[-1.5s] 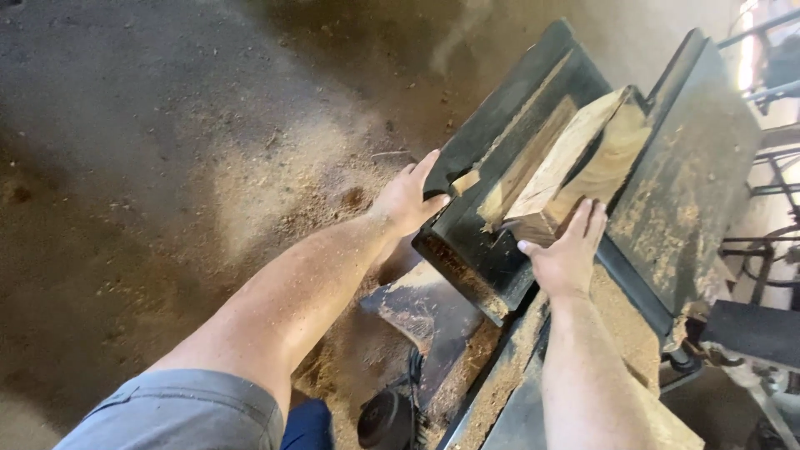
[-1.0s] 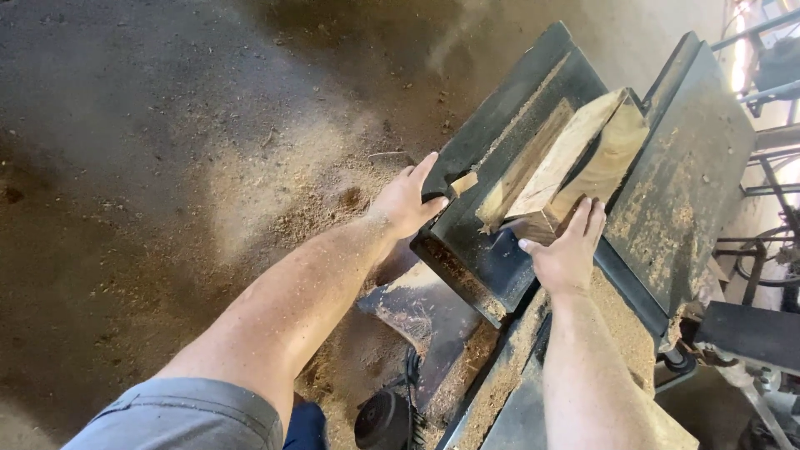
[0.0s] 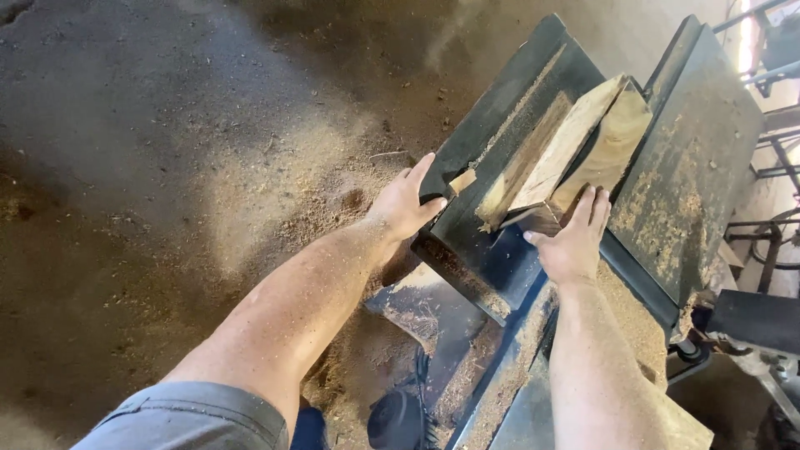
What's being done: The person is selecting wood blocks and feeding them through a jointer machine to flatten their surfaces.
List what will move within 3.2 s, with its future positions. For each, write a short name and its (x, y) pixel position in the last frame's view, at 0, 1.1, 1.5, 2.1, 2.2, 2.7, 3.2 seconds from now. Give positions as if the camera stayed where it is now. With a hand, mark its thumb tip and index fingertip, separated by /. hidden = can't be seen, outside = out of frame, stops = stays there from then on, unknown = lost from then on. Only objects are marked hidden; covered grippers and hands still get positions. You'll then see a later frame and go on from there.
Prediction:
thick yellowish wood block: (602, 153) (597, 165) (598, 174) (578, 199) (578, 199) (586, 184) (498, 296)
left hand: (441, 204)/(431, 156) (457, 204)/(440, 154) (465, 197)/(449, 144) (472, 203)/(455, 146) (479, 209)/(459, 148) (245, 243)/(252, 223) (328, 281)/(357, 258)
right hand: (524, 237)/(592, 188) (597, 210)/(604, 209) (598, 224)/(610, 219) (562, 264)/(594, 259) (554, 261)/(597, 263) (554, 211)/(610, 233) (435, 368)/(497, 369)

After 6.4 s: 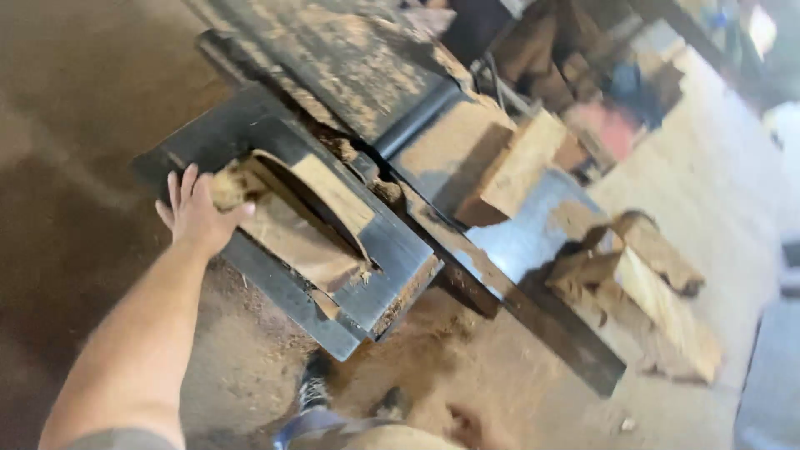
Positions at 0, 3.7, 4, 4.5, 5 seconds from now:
thick yellowish wood block: (654, 310) (654, 310) (654, 310) (642, 295) (655, 296)
left hand: (252, 203)/(212, 175) outside (525, 439)/(500, 419) (589, 248)/(562, 213) (574, 215)/(548, 173)
right hand: (442, 414)/(446, 396) (771, 350)/(774, 340) (682, 346)/(689, 305) (673, 341)/(674, 304) (686, 311)/(692, 307)

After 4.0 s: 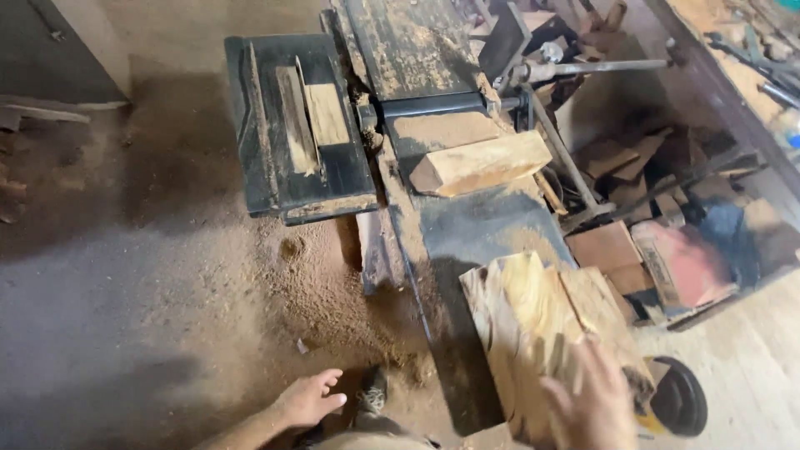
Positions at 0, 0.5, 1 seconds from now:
thick yellowish wood block: (529, 335) (529, 311) (535, 309)
left hand: (343, 397)/(340, 373) (481, 216)/(470, 175) (493, 196)/(482, 146)
right hand: (542, 379)/(572, 339) (527, 359)/(554, 329) (558, 333)/(564, 329)

